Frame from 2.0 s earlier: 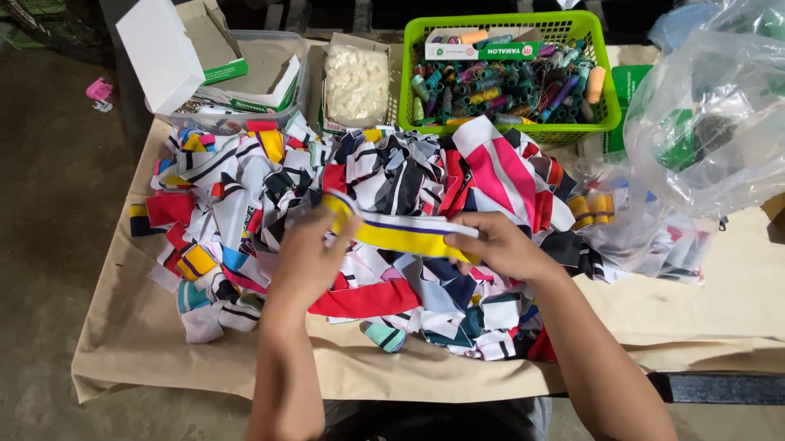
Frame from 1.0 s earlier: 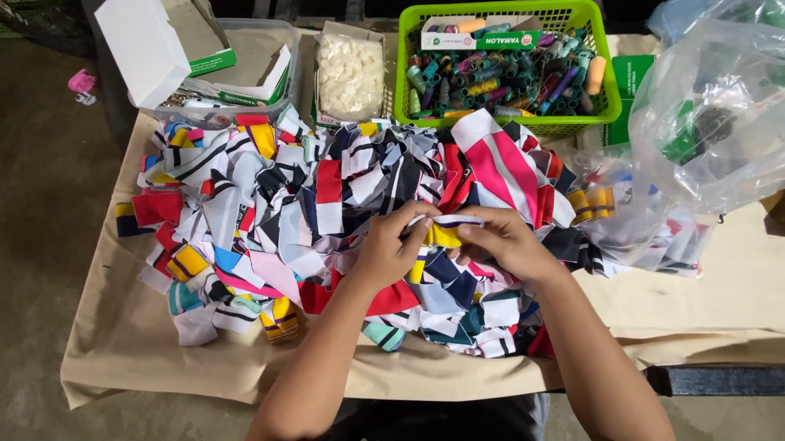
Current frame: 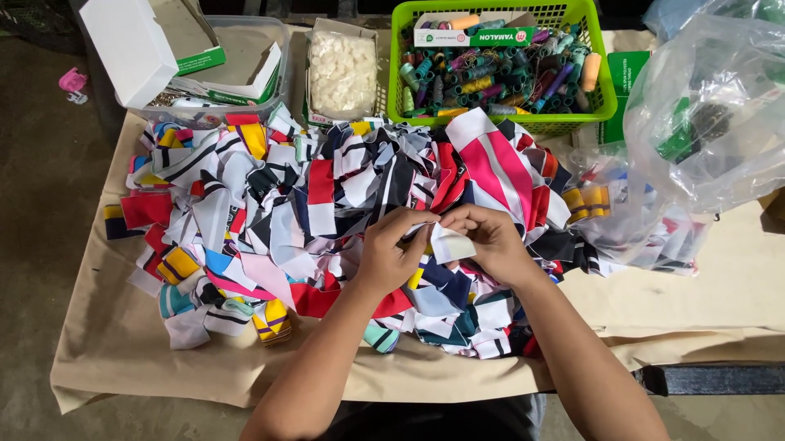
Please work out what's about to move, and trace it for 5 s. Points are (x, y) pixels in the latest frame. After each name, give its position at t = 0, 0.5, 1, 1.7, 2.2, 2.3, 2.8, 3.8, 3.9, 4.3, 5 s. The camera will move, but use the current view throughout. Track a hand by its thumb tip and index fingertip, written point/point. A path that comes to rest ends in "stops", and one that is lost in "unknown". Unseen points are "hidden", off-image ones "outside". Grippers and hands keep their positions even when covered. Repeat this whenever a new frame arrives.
yellow and white fabric strip with purple stripe: (449, 243) (437, 250) (436, 248) (432, 235) (440, 240) (441, 240) (443, 247) (421, 261) (448, 256) (450, 228) (445, 229)
left hand: (431, 227)/(439, 219) (433, 231)/(441, 224) (425, 229)/(439, 223) (431, 227)/(431, 215) (437, 231)/(436, 222) (441, 232)/(441, 220) (452, 230)/(457, 222) (439, 246)/(445, 234) (462, 249)/(474, 243) (465, 227)/(457, 224) (458, 222)/(448, 220)
right hand: (444, 240)/(439, 223) (449, 233)/(439, 226) (444, 232)/(437, 236) (448, 224)/(439, 232) (447, 230)/(435, 215) (470, 210)/(437, 216) (453, 234)/(436, 224) (465, 203)/(463, 195) (464, 205)/(463, 195) (468, 215)/(458, 202) (463, 217)/(460, 213)

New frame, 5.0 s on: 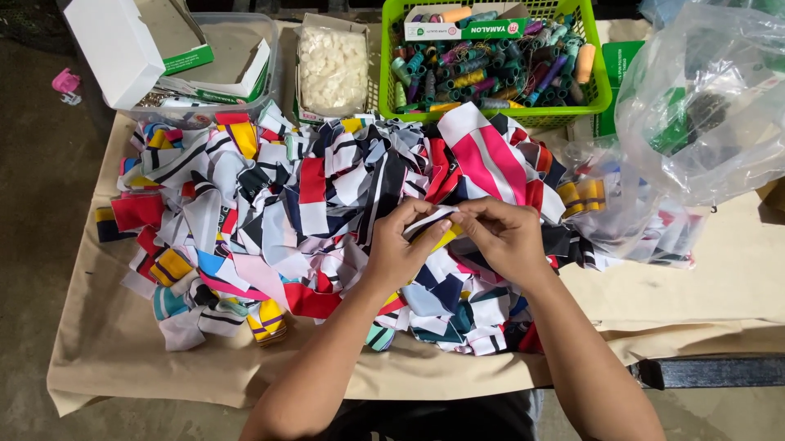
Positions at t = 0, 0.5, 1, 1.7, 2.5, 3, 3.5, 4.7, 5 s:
yellow and white fabric strip with purple stripe: (437, 229) (437, 235) (447, 267) (457, 248) (400, 277) (420, 289) (397, 305) (452, 241) (436, 253)
left hand: (449, 222)/(439, 220) (434, 240)/(429, 237) (358, 324)/(360, 321) (392, 274)/(388, 265) (311, 294)/(309, 288) (415, 288)/(414, 280) (419, 310)/(405, 297) (210, 131)/(221, 122) (184, 40)/(181, 30)
right hand: (454, 217)/(451, 212) (494, 192)/(491, 188) (541, 212)/(535, 210) (568, 210)/(558, 213) (495, 254)/(488, 243) (428, 284)/(426, 280) (427, 296)/(411, 288) (446, 238)/(437, 237) (449, 250)/(434, 246)

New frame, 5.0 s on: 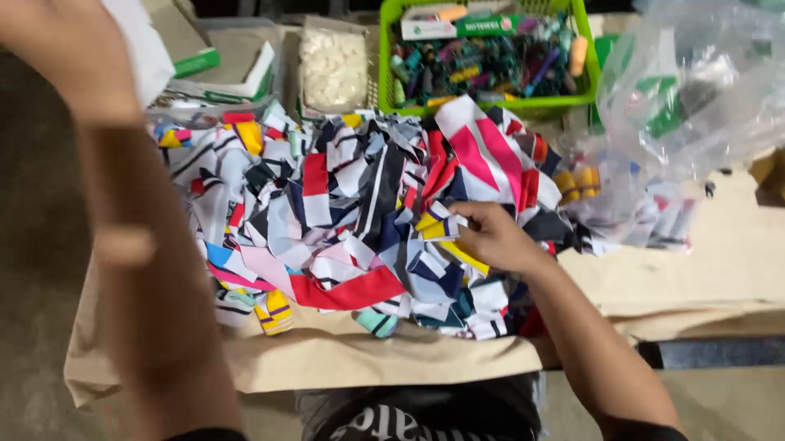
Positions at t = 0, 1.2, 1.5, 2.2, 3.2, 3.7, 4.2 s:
yellow and white fabric strip with purple stripe: (442, 230) (433, 243) (431, 236) (416, 235) (412, 232) (409, 216) (406, 223)
left hand: (200, 18)/(198, 6) (425, 236)/(430, 227) (419, 231)/(422, 224) (404, 230)/(407, 227) (397, 226)/(400, 225) (391, 213)/(393, 216) (391, 217)/(392, 215)
right hand: (454, 227)/(439, 223) (430, 247)/(431, 249) (432, 241)/(432, 242) (422, 233)/(421, 233) (418, 227)/(421, 227) (414, 211)/(418, 213) (418, 219)/(420, 214)

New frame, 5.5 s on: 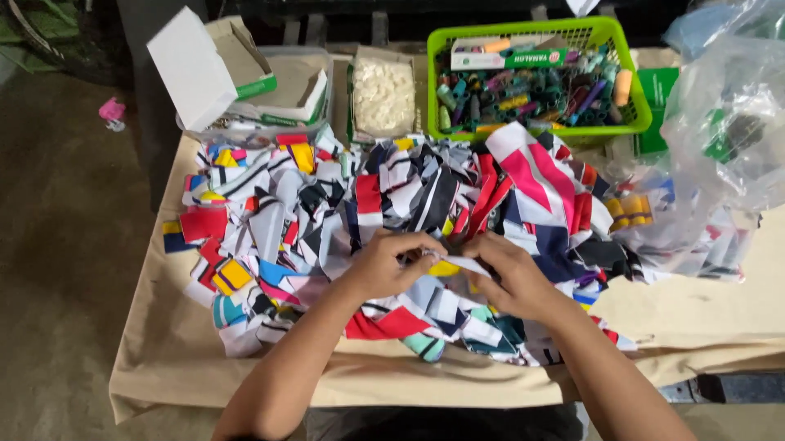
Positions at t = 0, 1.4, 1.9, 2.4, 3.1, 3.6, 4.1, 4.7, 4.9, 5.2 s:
yellow and white fabric strip with purple stripe: (449, 265) (428, 245) (426, 248) (433, 255) (433, 247) (452, 245) (420, 272) (432, 270) stops
left hand: (435, 253)/(443, 253) (418, 241)/(423, 235) (409, 236)/(421, 233) (415, 241)/(426, 238) (413, 244)/(423, 236) (423, 253)/(434, 250) (430, 254)/(433, 258) (428, 265)/(434, 270) (429, 263)/(438, 268) (430, 262)/(438, 263)
right hand: (464, 266)/(458, 258) (447, 243)/(445, 237) (444, 250)/(445, 243) (451, 257)/(447, 251) (458, 243)/(451, 235) (470, 226)/(470, 219) (427, 278)/(426, 259) (438, 271)/(431, 255) (439, 270)/(446, 263) (441, 266)/(439, 258)

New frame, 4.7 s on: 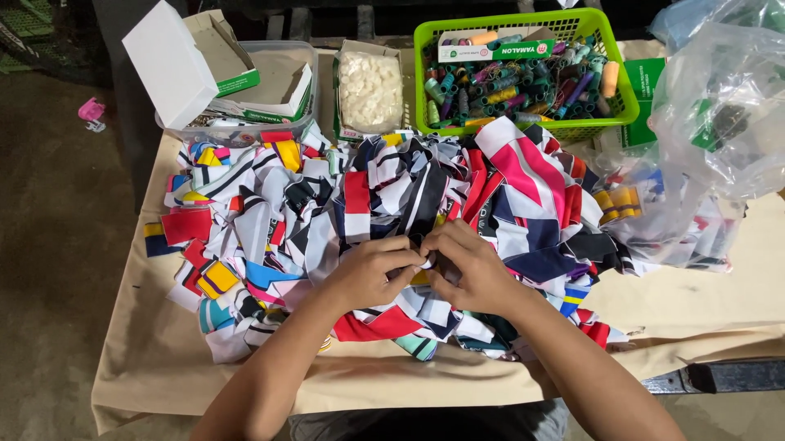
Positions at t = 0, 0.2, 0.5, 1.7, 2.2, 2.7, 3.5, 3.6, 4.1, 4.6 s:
yellow and white fabric strip with purple stripe: (422, 269) (424, 265) (423, 264) (420, 238) (418, 247) stops
left hand: (417, 264)/(423, 269) (418, 262)/(428, 267) (419, 262)/(427, 263) (408, 238)/(423, 222) (413, 245)/(421, 240) (415, 244)/(419, 240) (405, 241)/(409, 233) (409, 242)/(411, 234) stops
right hand: (428, 271)/(420, 254) (429, 269)/(435, 262) (431, 265)/(428, 257) (429, 240)/(421, 225) (430, 241)/(419, 234) (432, 241)/(425, 232) (426, 248)/(420, 237) (425, 251)/(419, 242) (423, 252)/(419, 244) (426, 244)/(422, 239)

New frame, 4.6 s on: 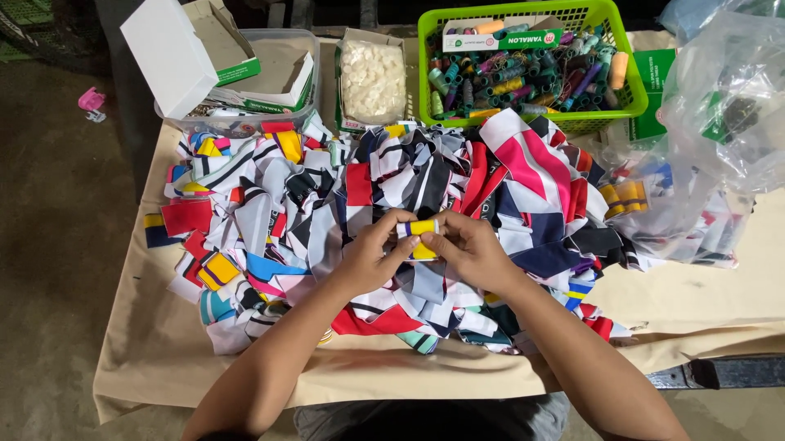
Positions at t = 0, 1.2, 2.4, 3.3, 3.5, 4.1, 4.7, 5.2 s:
yellow and white fabric strip with purple stripe: (420, 236) (423, 243) (417, 236) (433, 228) (474, 235) outside hidden hidden
navy blue fabric strip: (542, 257) (542, 257) (542, 257) (542, 257) (542, 257) (556, 249) (523, 224) (404, 248)
left hand: (413, 238)/(415, 224) (409, 239)/(414, 232) (411, 227)/(406, 235) (424, 225)/(408, 241) (467, 229)/(451, 237) (552, 223)/(555, 203) (520, 197)/(523, 206) (382, 211)/(389, 215)
right hand: (427, 236)/(423, 232) (435, 235)/(420, 229) (416, 247)/(417, 224) (445, 231)/(434, 225) (483, 242)/(473, 228) outside (541, 224)/(551, 199) (427, 250)/(429, 227)

